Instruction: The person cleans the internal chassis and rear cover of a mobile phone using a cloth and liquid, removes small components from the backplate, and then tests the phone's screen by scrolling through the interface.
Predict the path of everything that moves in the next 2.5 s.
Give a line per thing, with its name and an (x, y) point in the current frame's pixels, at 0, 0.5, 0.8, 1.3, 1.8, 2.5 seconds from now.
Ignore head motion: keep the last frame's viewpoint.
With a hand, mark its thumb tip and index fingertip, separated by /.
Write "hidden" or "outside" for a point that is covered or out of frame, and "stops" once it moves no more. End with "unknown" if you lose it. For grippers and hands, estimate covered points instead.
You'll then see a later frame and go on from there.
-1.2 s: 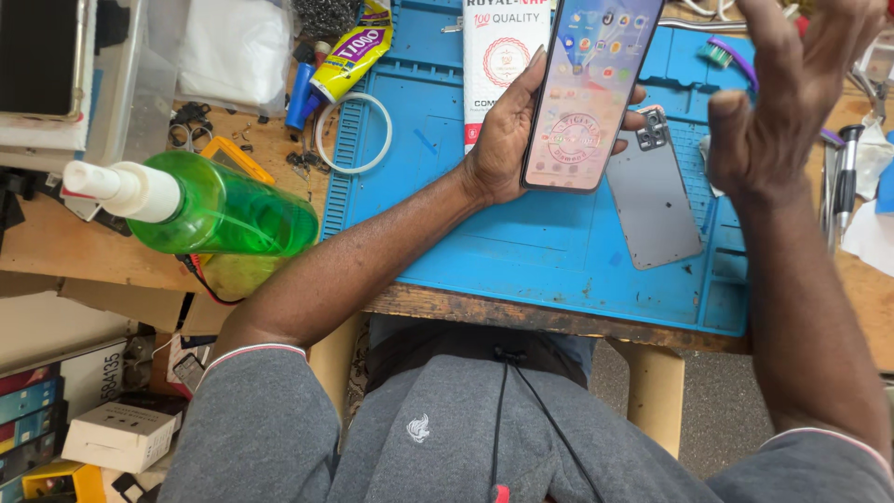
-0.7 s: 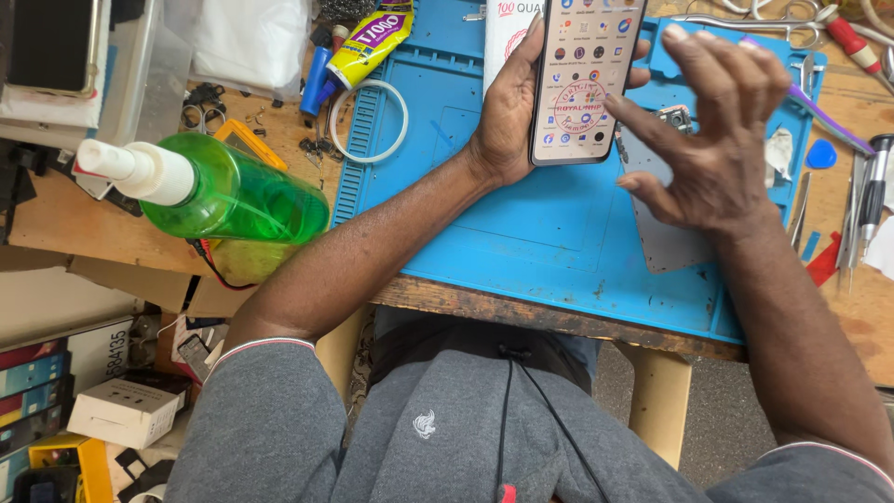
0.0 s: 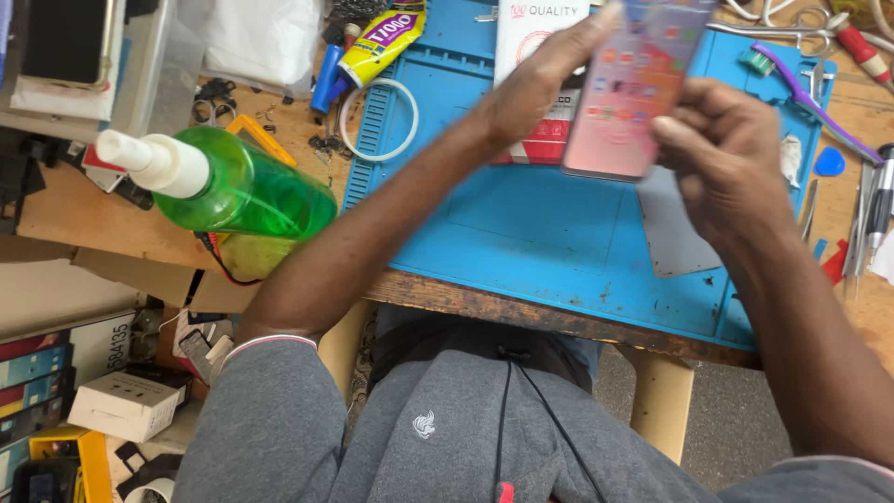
smartphone with open back: (636, 84) (763, 124) (678, 152) (553, 191) (560, 191) (573, 198)
white and red box: (534, 53) (541, 78) (535, 201) (515, 225) stops
gray phone back cover: (673, 221) (673, 221) (673, 221) (673, 221) (673, 221) (681, 157)
left hand: (607, 17)/(651, 12) (539, 87)/(528, 21) (567, 266)/(520, 177) (489, 247)/(481, 166) (499, 222)/(502, 152) (530, 143)/(544, 92)
right hand: (657, 124)/(651, 89) (776, 187)/(793, 164) (724, 197)/(740, 174) (557, 255)/(558, 215) (571, 254)/(606, 189) (726, 124)/(731, 91)

